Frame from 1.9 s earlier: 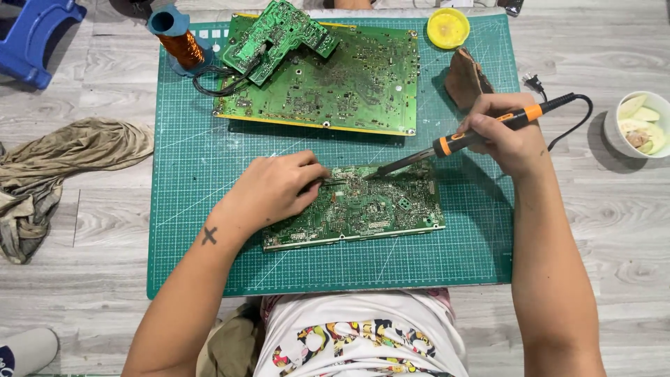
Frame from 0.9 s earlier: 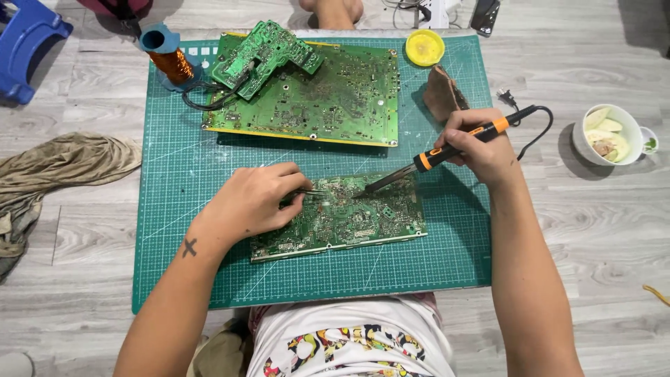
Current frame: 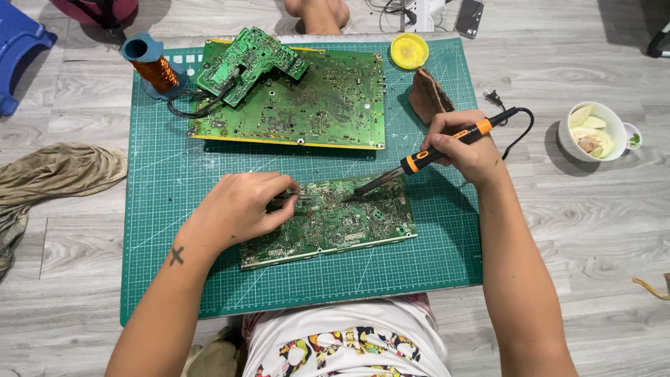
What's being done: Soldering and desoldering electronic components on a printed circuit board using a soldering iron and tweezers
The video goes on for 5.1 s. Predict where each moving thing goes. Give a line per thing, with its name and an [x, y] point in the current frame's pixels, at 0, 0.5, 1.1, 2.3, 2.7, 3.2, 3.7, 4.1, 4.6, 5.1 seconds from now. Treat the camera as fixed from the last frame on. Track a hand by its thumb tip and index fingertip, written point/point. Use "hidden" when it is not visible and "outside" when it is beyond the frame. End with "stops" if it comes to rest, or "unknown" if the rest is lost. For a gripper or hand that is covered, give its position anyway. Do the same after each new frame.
black and orange soldering iron: [430, 154] [430, 154] [431, 155] [444, 142] [451, 144] [444, 156] [440, 166] [430, 181] [411, 189] [448, 159]
metal tweezers: [289, 195] [288, 200] [268, 198] [282, 202] [285, 199] [292, 194] [300, 202] [317, 206] [335, 206] [303, 201]
narrow rectangular green circuit board: [327, 219] [327, 219] [327, 219] [327, 219] [326, 219] [323, 225] [323, 234] [326, 238] [324, 227] [324, 224]
left hand: [296, 196]/[288, 197] [289, 204]/[283, 202] [274, 203]/[269, 202] [274, 203]/[271, 202] [276, 202]/[274, 199] [284, 193]/[281, 195] [291, 199]/[291, 197] [309, 203]/[306, 203] [327, 201]/[317, 203] [300, 203]/[287, 203]
right hand: [432, 137]/[429, 149] [432, 137]/[430, 149] [434, 137]/[431, 147] [450, 122]/[446, 136] [458, 122]/[454, 136] [449, 132]/[445, 148] [441, 140]/[438, 158] [424, 158]/[423, 177] [402, 173]/[397, 190] [459, 132]/[454, 146]

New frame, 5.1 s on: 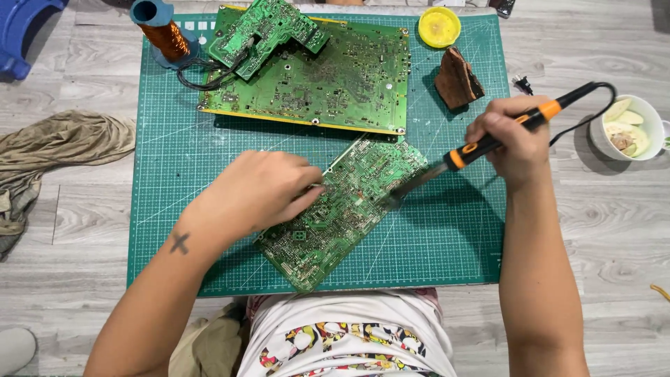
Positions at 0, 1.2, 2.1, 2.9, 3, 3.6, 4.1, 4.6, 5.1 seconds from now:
black and orange soldering iron: [476, 149] [514, 127] [525, 129] [518, 122] [517, 123] [488, 130] [469, 128] [466, 128] [463, 129]
metal tweezers: [317, 185] hidden [228, 143] [229, 161] [229, 165] [306, 164] [318, 155] [316, 154] [308, 149]
narrow rectangular green circuit board: [339, 212] [339, 193] [336, 170] [345, 184] [347, 188] [345, 195] stops
left hand: [314, 187]/[301, 187] [293, 267]/[292, 260] [224, 150]/[210, 148] [226, 163]/[220, 159] [225, 168]/[221, 162] [294, 164]/[287, 159] [310, 159]/[307, 151] [307, 151]/[301, 148] [301, 149]/[294, 147]
right hand: [491, 119]/[484, 135] [547, 92]/[539, 97] [560, 91]/[553, 95] [547, 94]/[546, 92] [547, 94]/[543, 94] [515, 99]/[507, 105] [491, 100]/[470, 117] [485, 100]/[469, 119] [482, 101]/[462, 119]

